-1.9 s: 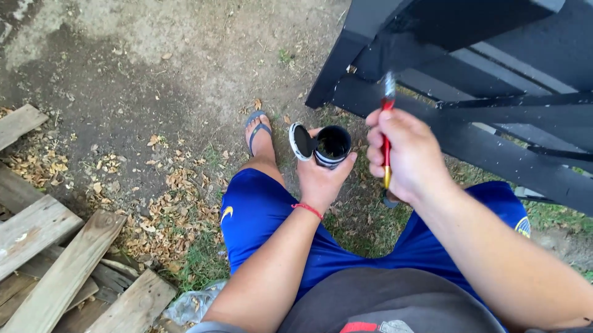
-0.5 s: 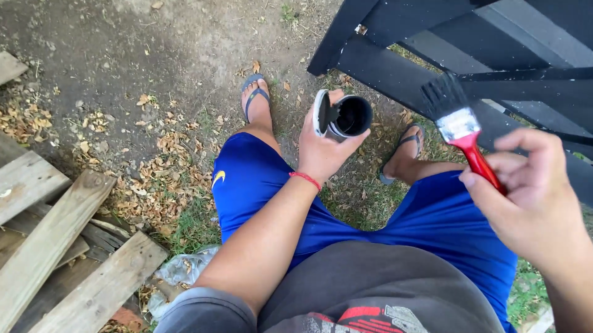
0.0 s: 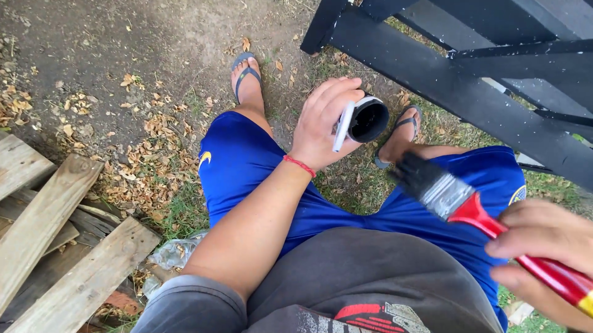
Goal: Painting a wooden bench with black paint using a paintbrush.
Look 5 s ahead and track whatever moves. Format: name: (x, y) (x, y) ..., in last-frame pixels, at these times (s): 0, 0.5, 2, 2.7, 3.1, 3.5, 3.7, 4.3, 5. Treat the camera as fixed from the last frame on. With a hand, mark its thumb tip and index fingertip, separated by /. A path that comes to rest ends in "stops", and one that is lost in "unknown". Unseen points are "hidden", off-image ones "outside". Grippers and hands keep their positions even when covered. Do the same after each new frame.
red-handled paintbrush: (474, 213) (433, 166) (432, 120) (481, 71) (444, 71) (397, 42) (382, 29) (378, 52) (402, 13)
small black paint can with hinged lid: (364, 120) (371, 122) (372, 119) (355, 103) (349, 100) (345, 98) stops
left hand: (367, 127)/(361, 96) (368, 134)/(367, 95) (371, 136)/(370, 93) (369, 122)/(350, 79) (365, 118)/(346, 78) (364, 116)/(339, 74) (363, 115)/(338, 75) (363, 115)/(337, 75) (362, 117)/(340, 79)
right hand: (496, 264)/(493, 233) (441, 195)/(446, 184) (479, 93)/(457, 126) (518, 87)/(503, 78) (436, 126)/(458, 93) (394, 64)/(404, 60) (381, 43)/(384, 41) (385, 58)/(371, 58) (410, 25)/(392, 30)

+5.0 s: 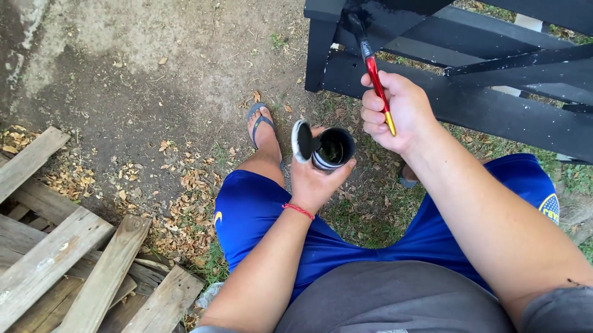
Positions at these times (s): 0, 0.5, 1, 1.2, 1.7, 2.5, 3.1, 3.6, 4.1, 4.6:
red-handled paintbrush: (372, 65) (353, 48) (352, 68) (350, 82) (359, 49) (372, 78) (356, 91) (395, 71) (388, 72) (372, 57)
small black paint can with hinged lid: (332, 149) (331, 148) (329, 151) (329, 151) (329, 148) (325, 150) stops
right hand: (381, 73)/(365, 80) (358, 51)/(344, 66) (354, 79)/(339, 80) (352, 88)/(340, 87) (362, 56)/(345, 67) (374, 85)/(355, 95) (358, 95)/(348, 103) (389, 78)/(379, 87) (387, 76)/(376, 86) (374, 62)/(354, 69)

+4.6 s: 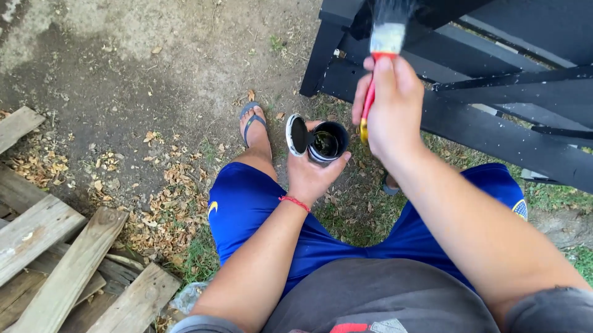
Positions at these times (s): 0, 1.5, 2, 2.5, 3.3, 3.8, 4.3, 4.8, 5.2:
red-handled paintbrush: (384, 57) (362, 107) (458, 95) (449, 63) (431, 86) (432, 73) (417, 53) (416, 65) (410, 98)
right hand: (386, 61)/(365, 67) (370, 96)/(354, 111) (461, 89)/(446, 112) (458, 54)/(447, 72) (430, 91)/(409, 95) (436, 78)/(411, 89) (429, 59)/(396, 70) (425, 64)/(399, 77) (414, 94)/(395, 109)

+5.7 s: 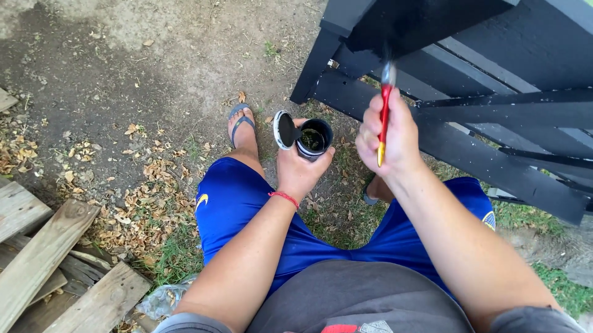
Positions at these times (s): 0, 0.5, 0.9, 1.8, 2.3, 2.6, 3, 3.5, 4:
red-handled paintbrush: (386, 92) (377, 84) (402, 51) (387, 58) (408, 72) (419, 88) (430, 55) (425, 48) (421, 46)
right hand: (392, 88)/(372, 104) (374, 82)/(357, 113) (408, 52)/(386, 80) (405, 57)/(379, 80) (422, 70)/(397, 94) (433, 87)/(400, 118) (436, 61)/(411, 85) (431, 55)/(408, 79) (431, 55)/(401, 77)

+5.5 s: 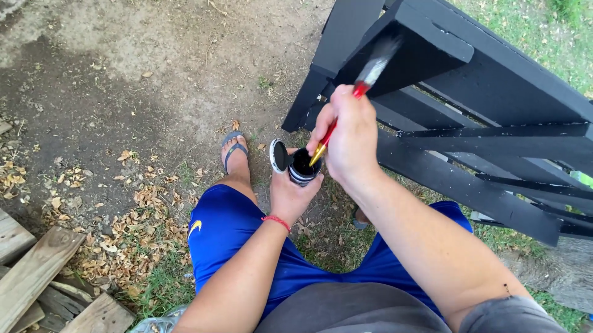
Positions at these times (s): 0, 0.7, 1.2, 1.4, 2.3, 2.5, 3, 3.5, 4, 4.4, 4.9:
red-handled paintbrush: (360, 89) (390, 130) (331, 144) (330, 127) (332, 103) (334, 131) (332, 110) (319, 131) (327, 131) (328, 125) (322, 128)
left hand: (323, 176)/(302, 153) (320, 175)/(296, 152) (326, 177)/(304, 152) (324, 176)/(302, 150) (324, 178)/(304, 153) (327, 177)/(308, 158) (323, 182)/(310, 170) (326, 182)/(313, 170) (328, 183)/(310, 164) (328, 181)/(308, 156) (329, 180)/(307, 154)
right hand: (337, 96)/(328, 124) (385, 132)/(369, 157) (331, 143)/(322, 151) (332, 124)/(322, 133) (337, 106)/(324, 115) (338, 133)/(325, 143) (331, 112)/(324, 111) (322, 130)/(314, 134) (331, 131)/(320, 137) (332, 128)/(322, 132) (329, 125)/(319, 132)

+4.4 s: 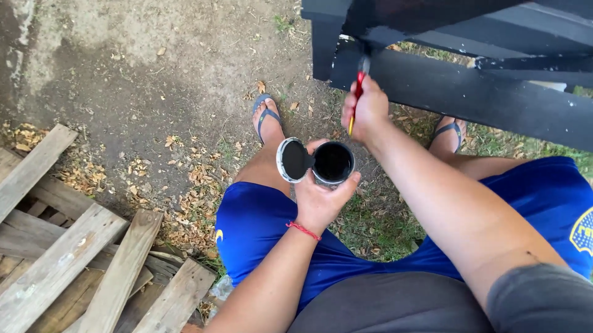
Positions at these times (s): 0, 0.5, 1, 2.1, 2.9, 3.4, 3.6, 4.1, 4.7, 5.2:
red-handled paintbrush: (361, 78) (351, 85) (358, 92) (365, 85) (367, 59) (370, 112) (355, 86) (382, 106) (404, 89) (376, 84)
small black paint can with hinged lid: (332, 163) (334, 164) (330, 166) (330, 166) (328, 164) (324, 168) (318, 168) (320, 167) (328, 165) (324, 163)
left hand: (357, 172)/(327, 143) (357, 173)/(324, 142) (352, 173)/(321, 142) (352, 174)/(322, 141) (349, 175)/(323, 147) (349, 180)/(317, 146) (342, 179)/(311, 147) (345, 177)/(312, 143) (349, 173)/(319, 143) (349, 172)/(317, 141)
right hand: (368, 80)/(353, 89) (362, 78)/(348, 92) (362, 87)/(352, 101) (373, 82)/(361, 97) (373, 62)/(356, 69) (378, 111)/(361, 123) (354, 92)/(353, 104) (382, 110)/(376, 119) (392, 96)/(389, 107) (379, 88)/(366, 91)

